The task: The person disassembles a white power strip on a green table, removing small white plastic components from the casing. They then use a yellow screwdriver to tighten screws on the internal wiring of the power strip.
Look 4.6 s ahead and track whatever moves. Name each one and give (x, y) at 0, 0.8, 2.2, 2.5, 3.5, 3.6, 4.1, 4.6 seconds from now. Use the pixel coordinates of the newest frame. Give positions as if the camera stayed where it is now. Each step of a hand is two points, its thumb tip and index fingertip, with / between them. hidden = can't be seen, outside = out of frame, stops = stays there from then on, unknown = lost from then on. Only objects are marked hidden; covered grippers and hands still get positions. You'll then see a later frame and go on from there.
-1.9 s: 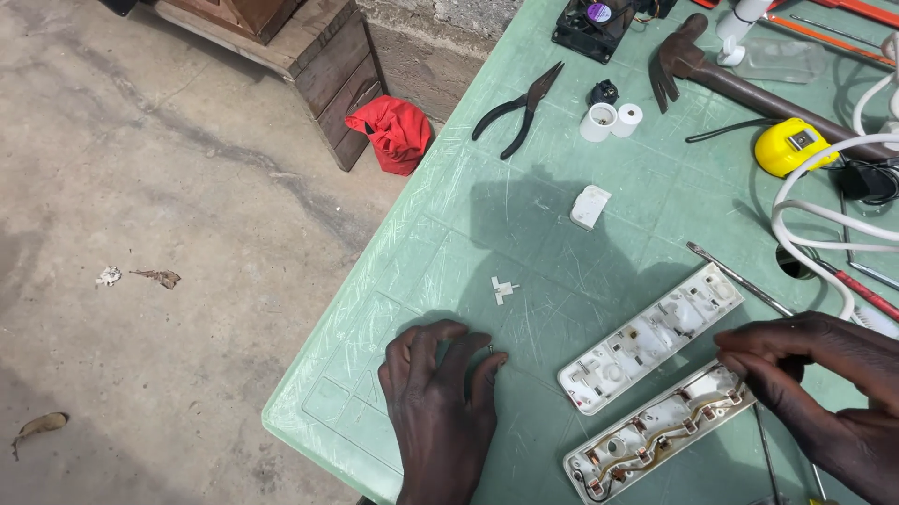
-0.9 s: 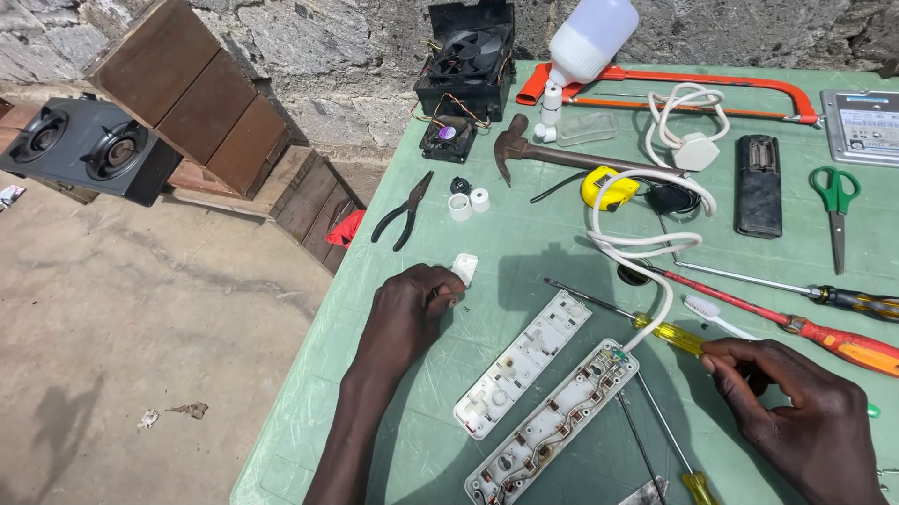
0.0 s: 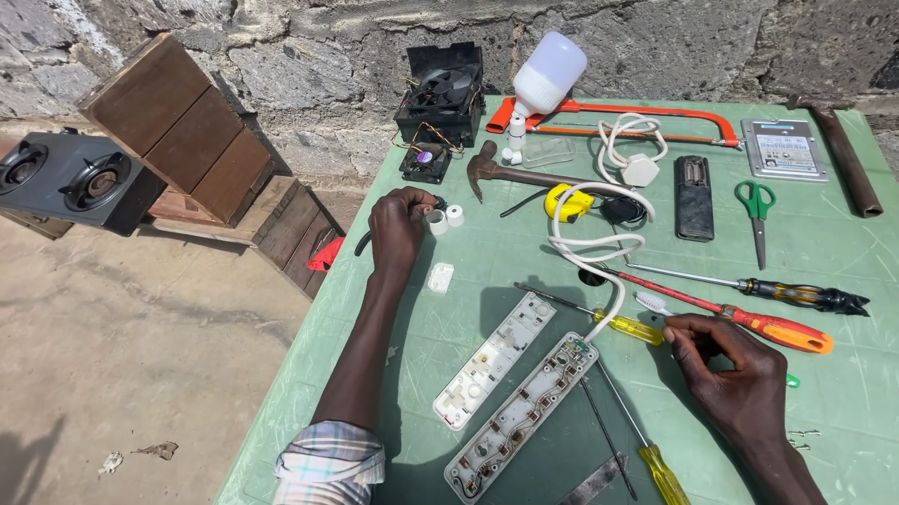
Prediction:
white power strip cover: (493, 361) (493, 361) (488, 361) (495, 361) (473, 401) (471, 406) (489, 373) (497, 364)
small white T-shaped plastic shutter: hidden hidden hidden hidden (432, 366) (410, 365) (394, 376) (394, 376)
left hand: (423, 213)/(434, 206) (472, 314)/(482, 307) (449, 423)/(431, 395) stops
right hand: (667, 338)/(668, 320) (662, 332)/(668, 323) (455, 413)/(460, 412) (460, 417)/(465, 418) (432, 374)/(431, 374) (409, 371)/(409, 368) (456, 307)/(458, 308) (546, 317)/(544, 317)

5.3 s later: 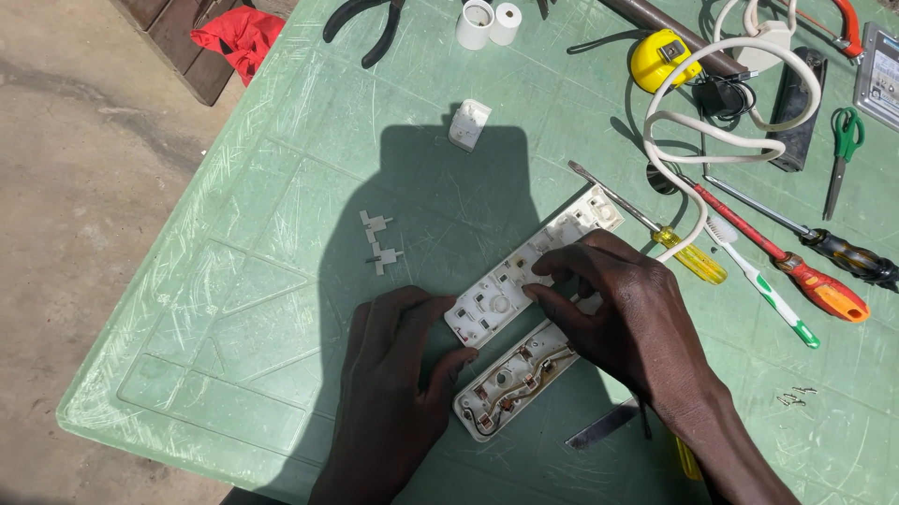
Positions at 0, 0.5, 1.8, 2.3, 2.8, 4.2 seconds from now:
white power strip cover: (528, 267) (516, 271) (538, 258) (536, 258) (502, 286) (546, 262)
small white T-shaped plastic shutter: hidden hidden hidden (541, 283) (430, 193) (363, 194)
left hand: (468, 346)/(453, 303) (466, 347)/(451, 303) (512, 319)/(495, 271) (513, 316)/(489, 268) (522, 325)/(489, 274) (514, 320)/(490, 280)
right hand: (532, 287)/(540, 272) (530, 286)/(538, 292) (546, 296)/(553, 301) (556, 300)/(563, 303) (448, 205)/(447, 192) (578, 254)/(576, 262)

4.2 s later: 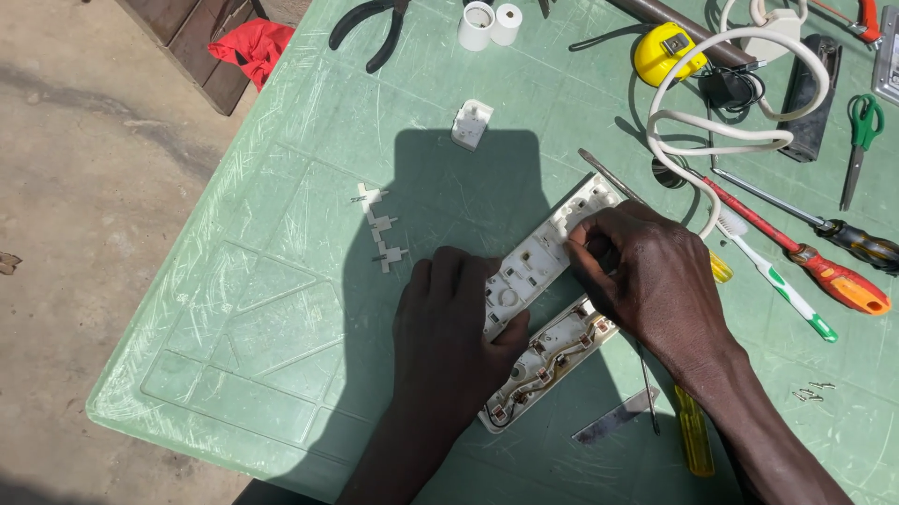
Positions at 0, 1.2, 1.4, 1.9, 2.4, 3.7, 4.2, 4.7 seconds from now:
small white T-shaped plastic shutter: hidden (596, 238) (582, 229) (628, 209) (623, 214) (668, 217) (663, 218) (655, 225)
left hand: (518, 316)/(493, 277) (516, 309)/(485, 276) (526, 314)/(487, 276) (384, 142)/(411, 113) (392, 147)/(424, 130) (654, 209)/(644, 197) (656, 221)/(633, 202) (654, 234)/(630, 222)
right hand: (581, 250)/(579, 258) (633, 267)/(620, 264) (611, 252)/(604, 248) (652, 233)/(651, 219) (641, 228)/(639, 211) (678, 227)/(699, 217) (662, 233)/(694, 225) (660, 245)/(684, 240)

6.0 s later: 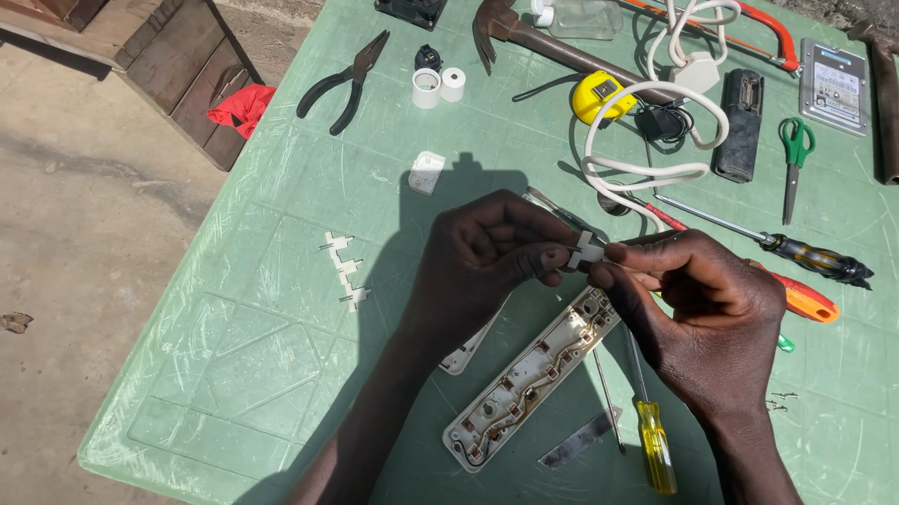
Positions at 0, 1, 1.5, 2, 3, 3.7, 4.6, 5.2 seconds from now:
small white T-shaped plastic shutter: (584, 252) (577, 267) (584, 263) (578, 270) (576, 268) (586, 264) (571, 285) (580, 269)
left hand: (567, 254)/(565, 233) (579, 268)/(574, 278) (573, 269)/(572, 263) (565, 276)/(563, 276) (568, 284)/(581, 267) (571, 275)/(569, 272) (554, 301)/(549, 303) (566, 285)/(571, 277)
right hand: (597, 270)/(618, 256) (576, 285)/(600, 289) (592, 280)/(619, 283) (589, 281)/(615, 294) (597, 286)/(603, 274) (597, 287)/(612, 275) (586, 308)/(602, 299) (594, 285)/(629, 295)

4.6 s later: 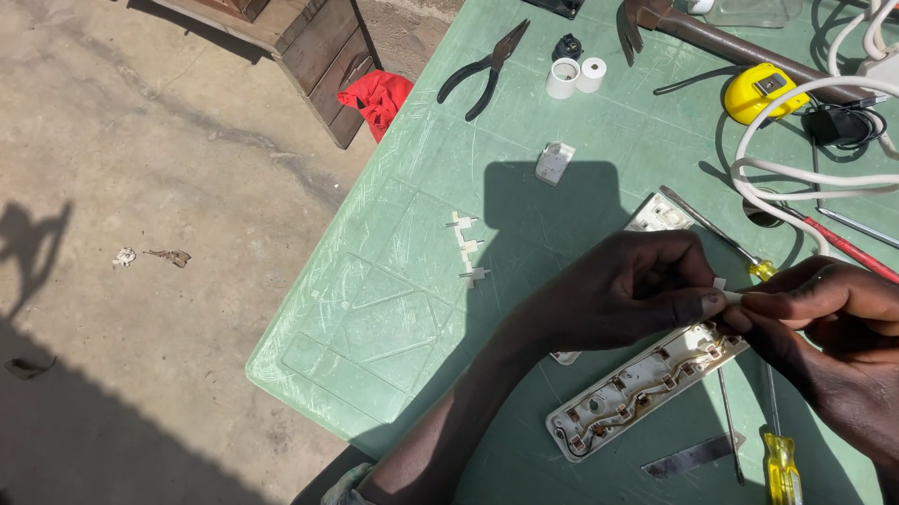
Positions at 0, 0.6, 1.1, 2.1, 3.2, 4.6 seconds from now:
small white T-shaped plastic shutter: (726, 293) (726, 276) (716, 280) (708, 287) (482, 179) (474, 186)
left hand: (715, 306)/(703, 308) (720, 293)/(723, 285) (730, 280)/(709, 288) (706, 298)/(681, 301) (296, 140)/(353, 138) (384, 128)/(435, 142)
right hand: (733, 320)/(755, 314) (753, 296)/(798, 313) (744, 309)/(739, 276) (726, 294)/(724, 314) (479, 173)/(506, 193) (647, 264)/(652, 254)

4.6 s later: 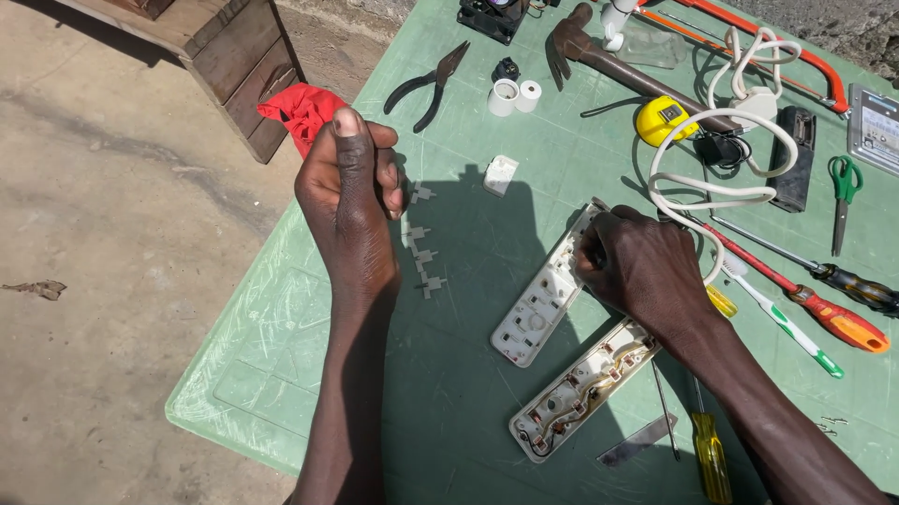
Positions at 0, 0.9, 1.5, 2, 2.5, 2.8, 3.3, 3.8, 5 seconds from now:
small white T-shaped plastic shutter: (423, 257) (423, 257) (423, 257) (423, 257) (441, 247) (519, 294) (554, 339) (563, 350) (563, 355)
left hand: (346, 116)/(395, 136) (466, 307)/(478, 288) (436, 305)/(444, 304) (417, 323)/(440, 349) (400, 309)/(412, 295) (447, 312)/(455, 308) (535, 336)/(541, 337) (565, 351)/(565, 357) (566, 365)/(569, 357)
right hand: (587, 261)/(590, 252) (493, 301)/(510, 294) (461, 316)/(463, 312) (480, 282)/(481, 285) (458, 261)/(461, 260) (533, 309)/(522, 294) (572, 356)/(576, 336) (582, 363)/(594, 355) (585, 369)/(591, 356)

